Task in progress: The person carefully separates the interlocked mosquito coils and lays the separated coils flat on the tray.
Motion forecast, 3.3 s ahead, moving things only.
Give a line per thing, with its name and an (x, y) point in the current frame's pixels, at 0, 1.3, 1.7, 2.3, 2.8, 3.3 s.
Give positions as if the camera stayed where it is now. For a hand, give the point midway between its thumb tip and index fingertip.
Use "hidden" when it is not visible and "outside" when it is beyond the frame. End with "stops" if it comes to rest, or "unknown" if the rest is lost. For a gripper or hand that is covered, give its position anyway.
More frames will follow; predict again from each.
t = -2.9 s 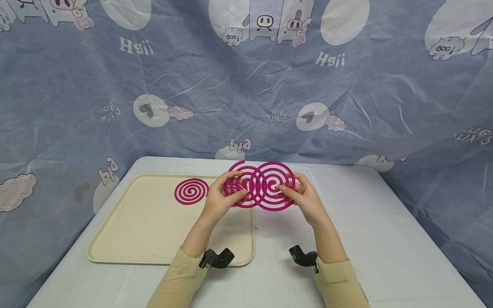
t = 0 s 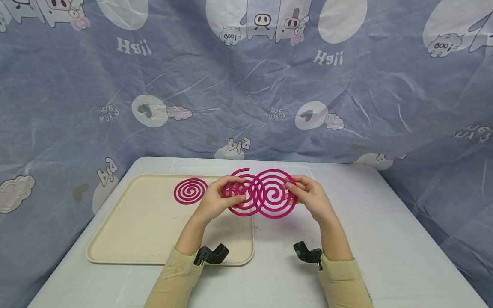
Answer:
magenta spiral mosquito coil: (244, 192) (219, 188) (203, 195) (188, 214) (184, 222) (182, 227)
magenta spiral mosquito coil: (274, 193) (258, 189) (245, 200) (231, 219) (230, 224) (228, 227)
left hand: (250, 190) (219, 177) (204, 184) (191, 200) (189, 210) (188, 215)
right hand: (291, 184) (280, 183) (267, 192) (252, 207) (250, 213) (250, 215)

